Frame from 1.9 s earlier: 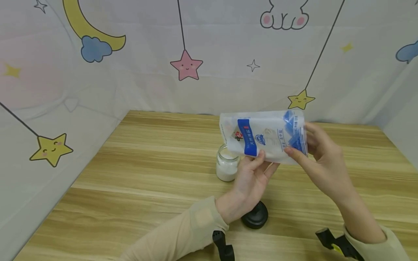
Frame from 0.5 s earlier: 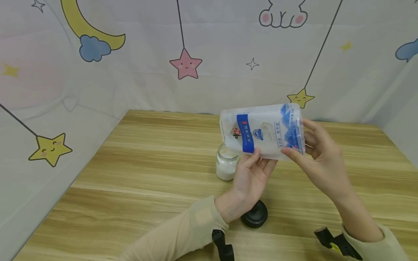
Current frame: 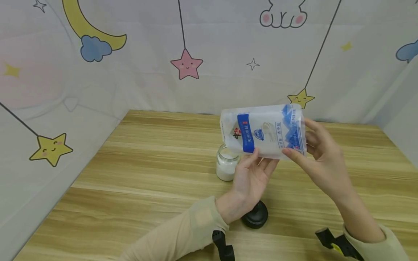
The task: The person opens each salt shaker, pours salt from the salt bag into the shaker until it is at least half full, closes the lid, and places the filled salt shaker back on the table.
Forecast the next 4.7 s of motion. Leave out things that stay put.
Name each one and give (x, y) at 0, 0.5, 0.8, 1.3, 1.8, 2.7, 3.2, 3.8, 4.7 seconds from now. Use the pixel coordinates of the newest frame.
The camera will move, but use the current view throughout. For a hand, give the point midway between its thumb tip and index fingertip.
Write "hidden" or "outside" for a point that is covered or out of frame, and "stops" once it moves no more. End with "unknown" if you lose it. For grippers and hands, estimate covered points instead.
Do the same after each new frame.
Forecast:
white and blue salt bag: (263, 131) (263, 133) (263, 134) (264, 135) (267, 136) (271, 140) stops
right hand: (285, 135) (284, 138) (285, 137) (285, 139) (292, 133) (295, 133) (295, 135) (296, 138) (293, 143)

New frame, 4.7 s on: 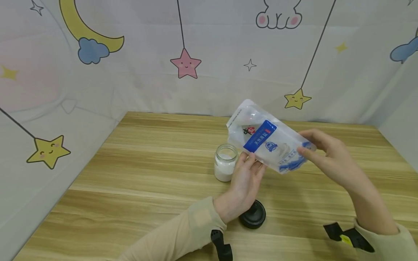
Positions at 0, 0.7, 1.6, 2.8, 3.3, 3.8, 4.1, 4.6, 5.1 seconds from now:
white and blue salt bag: (268, 138) (271, 137) (271, 137) (271, 138) (272, 141) (276, 143) (276, 144) (278, 147) (280, 148)
right hand: (290, 143) (292, 141) (293, 143) (292, 148) (293, 152) (295, 155) (295, 158) (295, 161) (293, 162)

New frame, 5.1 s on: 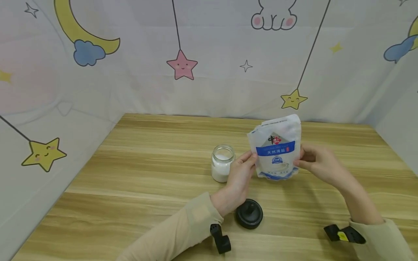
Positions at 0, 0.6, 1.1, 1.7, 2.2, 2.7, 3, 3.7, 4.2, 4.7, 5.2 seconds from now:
white and blue salt bag: (276, 148) (278, 150) (280, 151) (281, 151) (283, 151) stops
left hand: (252, 151) (253, 152) (255, 151) (256, 150) (258, 149) (260, 147) (261, 146) (261, 148) (262, 147) (261, 146) (260, 143)
right hand: (289, 162) (287, 161) (286, 160) (285, 159) (286, 160) (286, 161) (286, 160) (287, 160) (287, 159) (288, 158) (291, 150)

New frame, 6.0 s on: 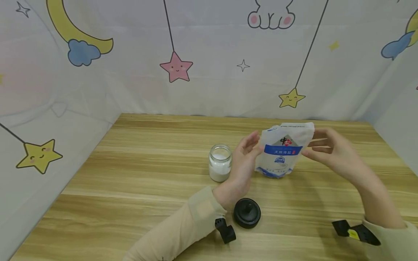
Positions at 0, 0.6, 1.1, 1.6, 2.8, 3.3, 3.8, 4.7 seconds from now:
left hand: (255, 137) (254, 134) (253, 133) (253, 133) (263, 139) (266, 144) (256, 147) (233, 146)
right hand: (300, 140) (306, 147) (301, 155) (296, 162) (267, 187) (257, 194) (249, 198) (241, 205)

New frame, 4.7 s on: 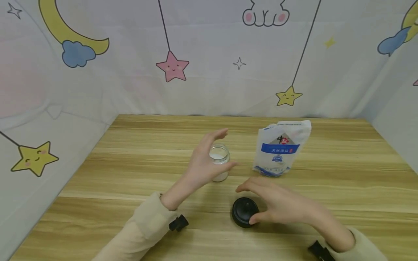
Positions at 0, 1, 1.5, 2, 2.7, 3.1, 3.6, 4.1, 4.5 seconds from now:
black round shaker lid: (245, 212) (245, 212) (245, 212) (245, 213) (245, 213) (245, 213) (244, 214) (241, 204) (240, 198)
left hand: (229, 145) (220, 147) (219, 151) (220, 154) (220, 156) (221, 158) stops
right hand: (238, 204) (237, 208) (237, 211) (237, 212) (237, 213) (236, 212) (235, 211) (232, 203) (232, 197)

